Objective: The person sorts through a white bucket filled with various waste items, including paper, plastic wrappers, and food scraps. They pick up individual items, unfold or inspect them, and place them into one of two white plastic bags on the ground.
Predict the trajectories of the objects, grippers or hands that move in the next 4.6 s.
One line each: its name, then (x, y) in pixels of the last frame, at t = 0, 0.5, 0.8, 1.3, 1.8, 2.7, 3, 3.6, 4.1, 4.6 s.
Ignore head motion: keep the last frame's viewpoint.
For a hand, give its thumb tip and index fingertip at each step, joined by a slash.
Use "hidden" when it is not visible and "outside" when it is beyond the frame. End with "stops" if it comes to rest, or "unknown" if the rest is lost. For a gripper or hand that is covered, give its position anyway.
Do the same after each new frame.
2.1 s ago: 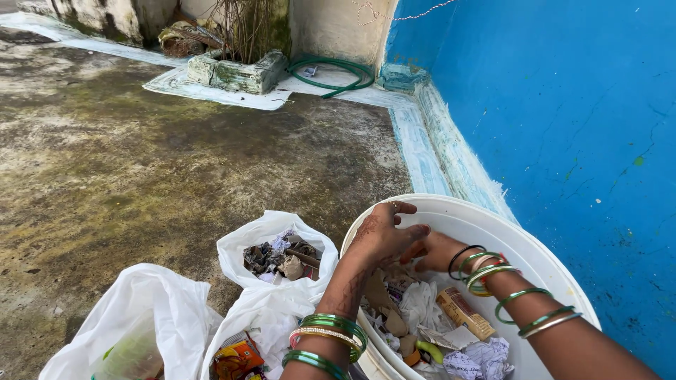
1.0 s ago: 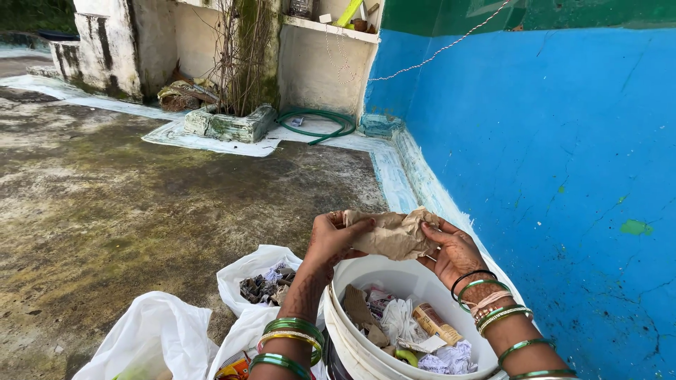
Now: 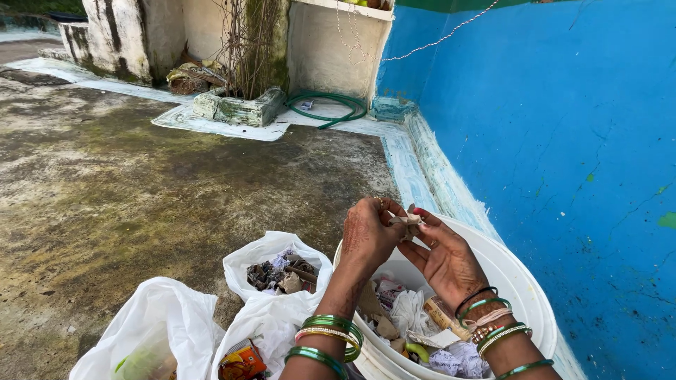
crumpled brown paper scrap: (410, 224) (421, 230) (402, 225) (324, 201) (268, 282) stops
cardboard piece with red and white print: (370, 301) (370, 301) (370, 301) (370, 301) (370, 301) (396, 250) (405, 222) (366, 199) (346, 189) (303, 217)
left hand: (405, 224)/(402, 219) (416, 231)/(405, 219) (394, 221)/(393, 217) (322, 190)/(312, 183) (365, 203)/(354, 192) (397, 239)/(385, 211) (390, 212)/(394, 200) (358, 193)/(347, 170) (347, 196)/(346, 197) (295, 209)/(271, 201)
right hand: (423, 231)/(413, 217) (425, 234)/(427, 209) (403, 238)/(402, 214) (326, 207)/(326, 194) (372, 217)/(369, 218) (401, 242)/(397, 236) (424, 214)/(416, 196) (375, 217)/(369, 177) (354, 185)/(352, 181) (309, 210)/(302, 196)

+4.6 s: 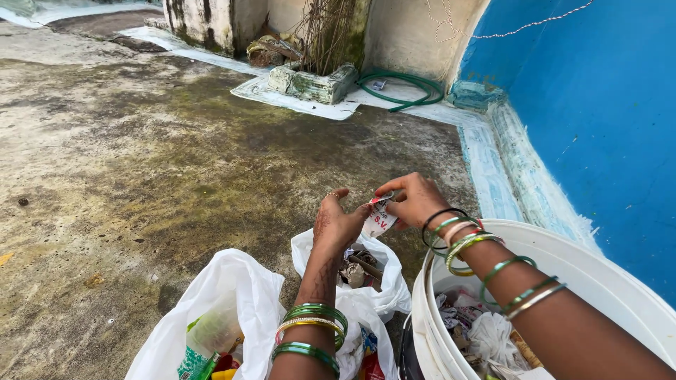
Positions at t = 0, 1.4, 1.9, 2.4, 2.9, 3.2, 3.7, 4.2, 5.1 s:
cardboard piece with red and white print: (379, 216) (343, 256) stops
crumpled white written paper: hidden hidden (510, 249) (518, 249) (512, 262) (508, 274) (495, 240) (526, 275) (526, 255)
left hand: (372, 206)/(345, 193) (497, 259)/(482, 239) (517, 270)/(504, 237) (526, 273)/(525, 249) (526, 286)/(516, 227) (495, 271)/(511, 239) (479, 218)/(479, 217) (499, 267)/(511, 258) (525, 256)/(518, 238)
right hand: (387, 209)/(380, 192) (472, 304)/(456, 293) (550, 256)/(551, 245) (552, 255)/(540, 250) (546, 254)/(539, 251) (576, 248)/(563, 249) (559, 261)/(568, 239) (553, 267)/(541, 253) (559, 269)/(535, 241)

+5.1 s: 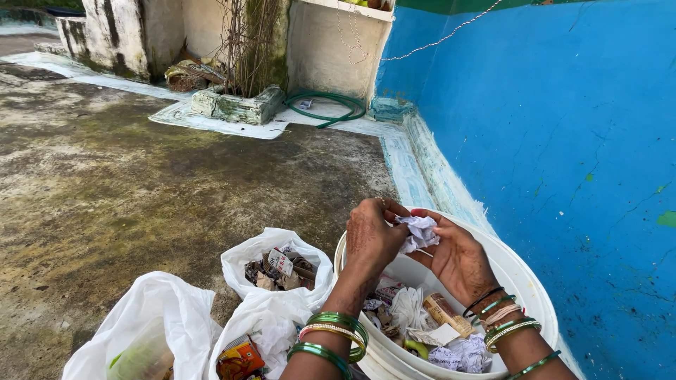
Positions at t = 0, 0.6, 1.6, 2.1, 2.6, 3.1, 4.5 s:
crumpled white written paper: (418, 231) (420, 226) (372, 218) (309, 267) stops
left hand: (411, 229)/(405, 217) (417, 227)/(411, 215) (357, 213)/(361, 205) (314, 203)/(303, 200) (394, 224)/(388, 219) (390, 239)/(389, 235) (420, 250)/(406, 217)
right hand: (433, 235)/(417, 217) (437, 227)/(424, 206) (376, 219)/(368, 211) (316, 202)/(314, 192) (395, 227)/(380, 221) (393, 301)/(369, 313) (428, 222)/(424, 219)

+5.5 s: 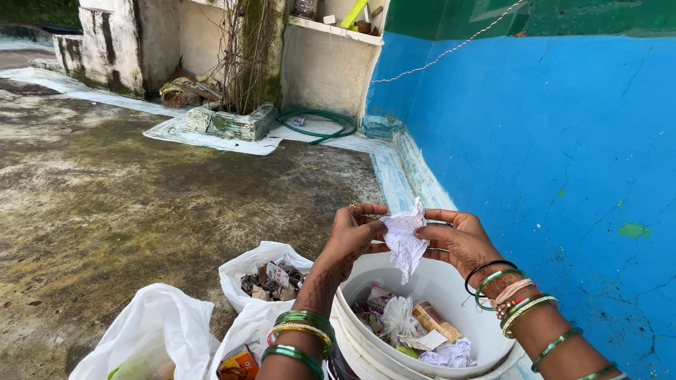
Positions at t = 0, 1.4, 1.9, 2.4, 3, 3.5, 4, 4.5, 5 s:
small crumpled white paper: (405, 239) (417, 220) (390, 218) (319, 223) (295, 266) stops
grey newspaper scrap: hidden hidden hidden hidden hidden hidden (391, 244) (403, 232) (398, 244)
left hand: (383, 226)/(384, 214) (410, 227)/(399, 215) (386, 212)/(382, 211) (307, 216)/(294, 213) (382, 244)/(373, 238) (383, 248)/(377, 241) (395, 253)/(387, 241) (390, 244)/(396, 237) (399, 244)/(392, 231)
right hand: (416, 231)/(413, 218) (416, 217)/(401, 202) (392, 231)/(382, 204) (316, 221)/(313, 205) (382, 263)/(371, 262) (373, 327)/(360, 324) (401, 239)/(398, 237) (410, 229)/(396, 228) (406, 245)/(396, 224)

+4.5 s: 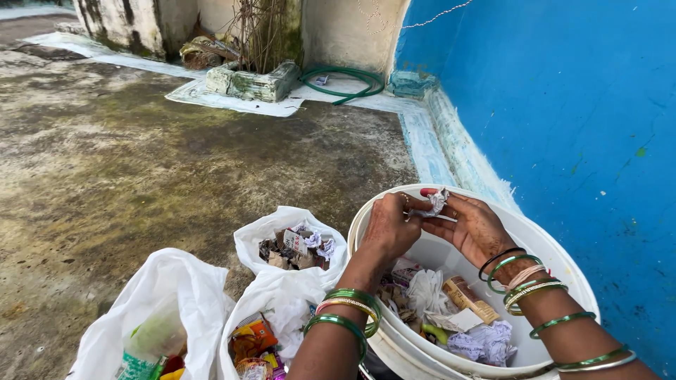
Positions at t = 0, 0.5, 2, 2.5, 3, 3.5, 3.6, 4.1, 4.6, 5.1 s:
grey newspaper scrap: (434, 203) (428, 216) hidden hidden hidden hidden hidden hidden hidden hidden
white plastic spoon: hidden hidden hidden hidden hidden (429, 209) (440, 215) (398, 301) stops
crumpled beige paper sheet: hidden hidden hidden hidden (402, 260) (409, 205) (405, 196) (412, 192) (422, 187) (422, 186)
left hand: (419, 215)/(426, 208) (429, 217)/(422, 202) (345, 169)/(339, 161) (429, 244)/(413, 233) (414, 231)/(402, 225) (414, 213)/(407, 203) (412, 207)/(400, 200) (400, 193)/(407, 184) (407, 202)/(409, 182) (420, 215)/(422, 176)
right hand: (443, 199)/(427, 198) (438, 217)/(427, 193) (351, 182)/(352, 169) (404, 319)/(382, 295) (409, 252)/(405, 251) (432, 189)/(425, 193) (431, 189)/(429, 195) (427, 196)/(424, 186) (435, 183)/(431, 179) (428, 184)/(429, 157)

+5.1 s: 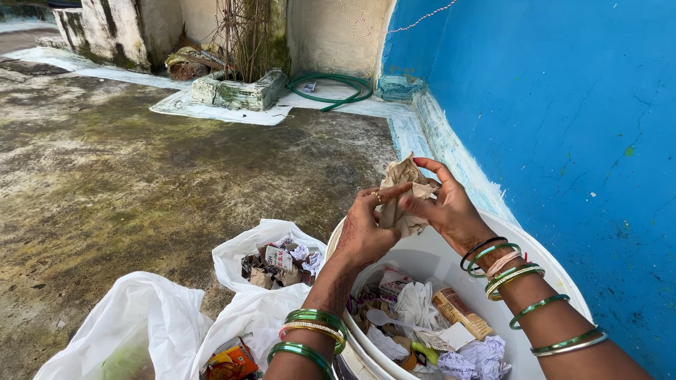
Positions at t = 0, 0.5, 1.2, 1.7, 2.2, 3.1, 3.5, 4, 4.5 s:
crumpled beige paper sheet: (406, 196) (422, 203) (395, 190) (418, 215) (427, 204) (415, 202) (390, 196) (292, 193) (255, 270)
left hand: (405, 228)/(405, 186) (406, 198)/(405, 200) (387, 202)/(366, 153) (388, 187)/(387, 183) (414, 219)/(405, 182) (408, 210)/(403, 195) (388, 198)/(383, 196) (284, 186)/(280, 184) (390, 215)/(385, 214)
right hand: (411, 195)/(411, 166) (435, 182)/(430, 157) (423, 190)/(416, 180) (425, 202)/(418, 195) (424, 202)/(420, 183) (422, 198)/(421, 184) (393, 215)/(383, 184) (298, 195)/(296, 177) (389, 221)/(374, 211)

